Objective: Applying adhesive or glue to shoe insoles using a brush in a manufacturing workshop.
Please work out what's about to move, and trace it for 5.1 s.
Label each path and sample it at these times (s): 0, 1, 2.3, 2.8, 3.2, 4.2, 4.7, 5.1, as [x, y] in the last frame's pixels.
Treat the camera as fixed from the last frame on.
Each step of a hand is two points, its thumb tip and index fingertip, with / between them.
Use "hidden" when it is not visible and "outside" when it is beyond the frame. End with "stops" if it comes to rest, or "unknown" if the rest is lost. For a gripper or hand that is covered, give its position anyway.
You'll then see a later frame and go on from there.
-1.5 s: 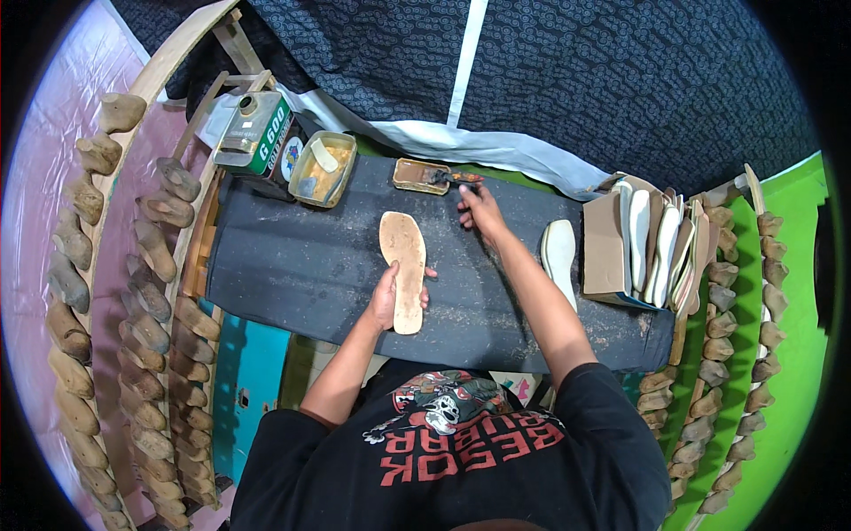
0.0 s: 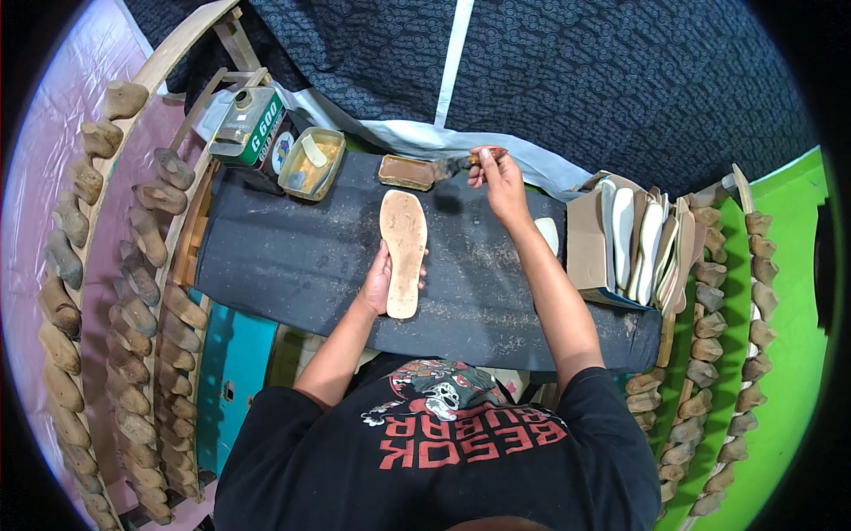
tan shoe insole with grey back: [404, 252] [447, 251] [439, 250] [422, 258] [376, 262] [424, 243] [420, 250] [433, 251]
glue brush with red handle: [465, 162] [493, 209] [458, 238] [439, 186] [428, 171] [442, 220] [431, 237] [442, 208]
left hand: [381, 239]/[418, 237] [420, 234]/[467, 244] [413, 233]/[459, 244] [397, 242]/[443, 252] [350, 251]/[395, 250] [405, 222]/[443, 233] [399, 229]/[434, 230] [414, 234]/[451, 239]
right hand: [483, 150]/[472, 154] [497, 208]/[500, 197] [461, 245]/[461, 236] [442, 184]/[444, 174] [429, 168]/[431, 162] [447, 216]/[449, 206] [432, 239]/[433, 228] [446, 207]/[449, 197]

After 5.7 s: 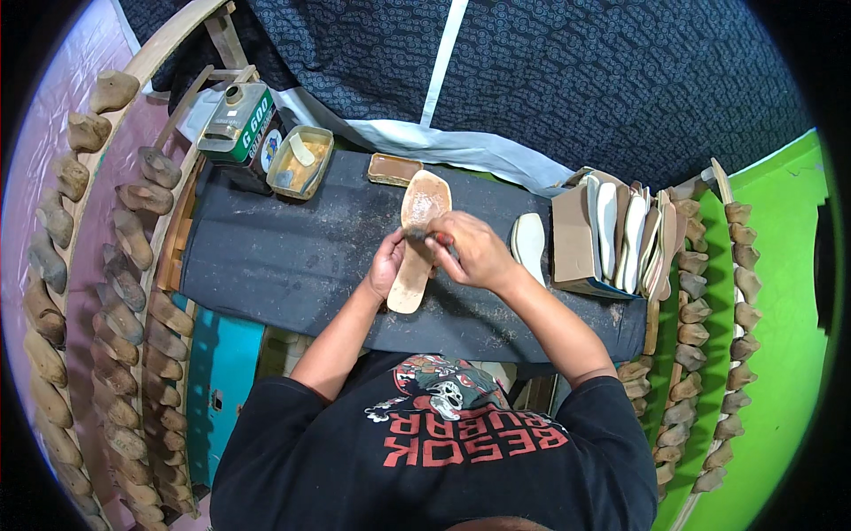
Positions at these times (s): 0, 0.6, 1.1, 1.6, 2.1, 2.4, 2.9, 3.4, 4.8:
tan shoe insole with grey back: [416, 244] [412, 242] [401, 251] [373, 258] [386, 248] [404, 244] [409, 240] [402, 233] [376, 232]
glue brush with red handle: [432, 236] [429, 245] [422, 175] [418, 159] [429, 147] [429, 165] [435, 172] [423, 194] [432, 154]
left hand: [396, 227]/[431, 229] [391, 226]/[425, 227] [381, 239]/[414, 238] [352, 249]/[385, 243] [365, 237]/[399, 235] [385, 230]/[419, 234] [389, 223]/[424, 227] [380, 220]/[414, 220] [350, 219]/[384, 214]
right hand: [432, 245]/[432, 232] [429, 250]/[427, 237] [430, 167]/[431, 164] [419, 154]/[423, 153] [444, 140]/[442, 139] [443, 158]/[440, 153] [438, 174]/[440, 164] [427, 192]/[429, 182] [435, 153]/[437, 149]

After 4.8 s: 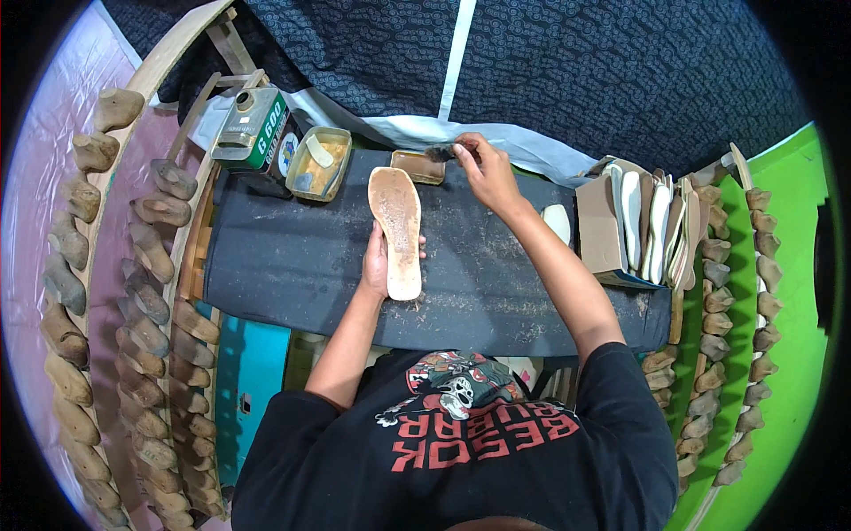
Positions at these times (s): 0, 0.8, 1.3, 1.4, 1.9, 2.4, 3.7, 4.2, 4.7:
tan shoe insole with grey back: [400, 232] [403, 214] [414, 174] [415, 171] [421, 171] [422, 176] [420, 174] [417, 177] [424, 177]
glue brush with red handle: [453, 151] [454, 146] [448, 229] [448, 237] [458, 239] [458, 233] [437, 236] [438, 233] [448, 221]
left hand: [374, 221]/[407, 214] [382, 205]/[409, 199] [390, 163]/[415, 155] [391, 160]/[418, 150] [393, 158]/[429, 152] [393, 163]/[429, 157] [394, 161]/[431, 155] [393, 163]/[430, 160] [399, 165]/[434, 161]
right hand: [456, 150]/[458, 145] [470, 152]/[468, 142] [456, 237]/[458, 226] [454, 248]/[456, 235] [466, 242]/[469, 230] [466, 241]/[468, 228] [443, 243]/[447, 231] [443, 226]/[449, 216] [456, 206]/[462, 201]

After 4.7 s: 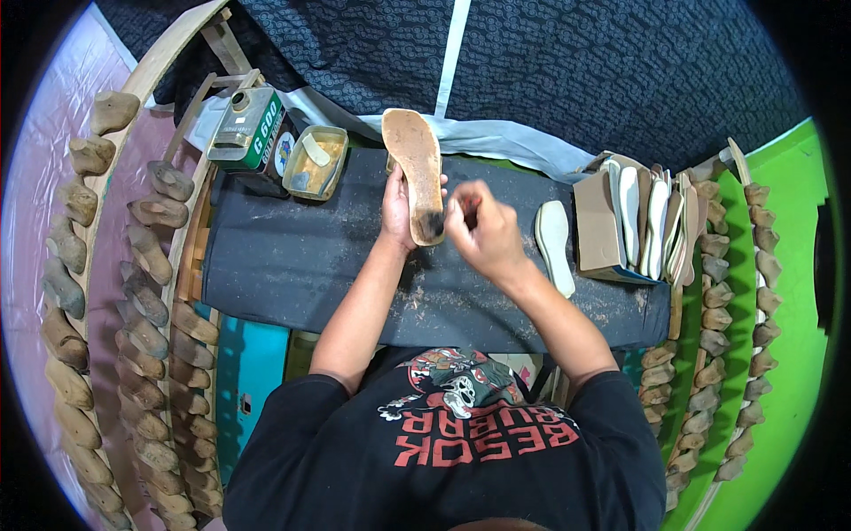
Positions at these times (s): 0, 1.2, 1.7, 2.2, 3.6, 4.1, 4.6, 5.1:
tan shoe insole with grey back: [420, 175] [443, 171] [448, 174] [438, 171] [434, 165] [430, 173] [423, 185] [437, 211]
glue brush with red handle: [444, 219] [465, 186] [470, 181] [471, 190] [499, 205] [482, 223] [468, 236] [482, 203]
left hand: [395, 164]/[430, 159] [417, 164]/[451, 153] [425, 169]/[457, 160] [406, 160]/[442, 151] [406, 152]/[441, 144] [403, 160]/[437, 151] [399, 175]/[434, 170] [414, 201]/[446, 202]
right hand: [452, 204]/[458, 198] [475, 179]/[483, 171] [482, 177]/[489, 169] [481, 191]/[487, 180] [508, 198]/[516, 190] [492, 216]/[500, 208] [475, 224]/[480, 219] [493, 195]/[498, 188]

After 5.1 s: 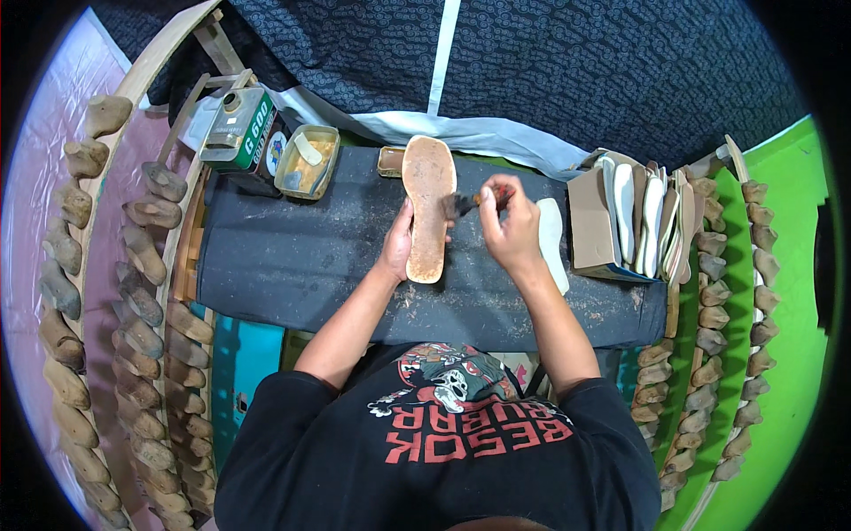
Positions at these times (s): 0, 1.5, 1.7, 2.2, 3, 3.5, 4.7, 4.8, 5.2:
tan shoe insole with grey back: [428, 208] [399, 250] [421, 243] [450, 289] [384, 354] [366, 428] [342, 469] [336, 467] [319, 443]
glue brush with red handle: [472, 200] [427, 161] stops
left hand: [405, 198]/[438, 199] [372, 238]/[405, 237] [391, 230]/[424, 232] [441, 281]/[460, 286] [330, 412]/[348, 387] [329, 483]/[346, 472] [325, 510]/[321, 499] [317, 503]/[314, 494] [316, 477]/[311, 473]
right hand: [483, 192]/[489, 185] [473, 169]/[466, 175] [479, 216]/[461, 225] [502, 222]/[460, 240] [410, 295]/[400, 322] [350, 421]/[364, 432] [348, 489]/[333, 483] [348, 484]/[331, 479] [325, 438]/[309, 440]

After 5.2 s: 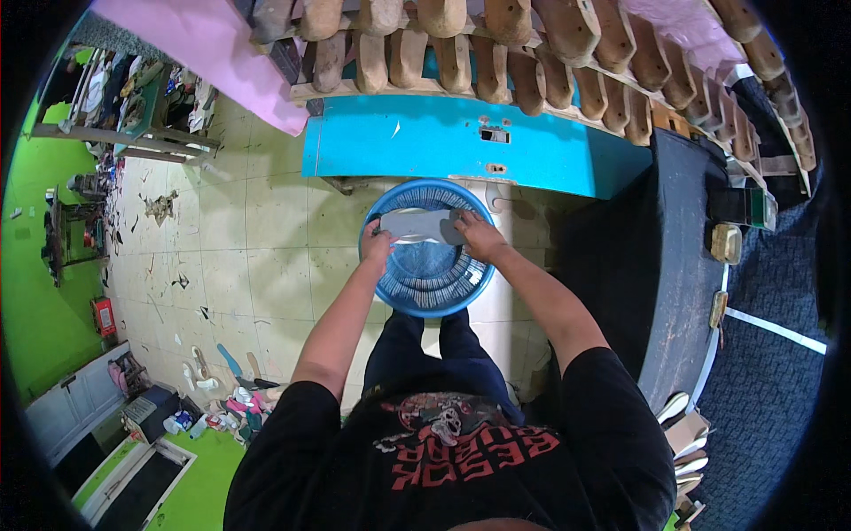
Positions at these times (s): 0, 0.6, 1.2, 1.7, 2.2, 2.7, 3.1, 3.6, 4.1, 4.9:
left hand: [390, 233]/[383, 222] [396, 230]/[378, 220] [416, 254]/[405, 224] [417, 255]/[408, 223] [423, 251]/[413, 223] [410, 272]/[410, 246] [377, 282]/[373, 260] [452, 234]/[461, 216] [524, 315]/[521, 317] [646, 367]/[642, 368]
right hand: [468, 245]/[456, 222] [460, 232]/[449, 220] [454, 258]/[445, 232] [453, 250]/[450, 225] [450, 246]/[448, 223] [479, 260]/[479, 239] [501, 307]/[500, 290] [525, 342]/[526, 334] [561, 385]/[562, 377] [624, 404]/[625, 398]

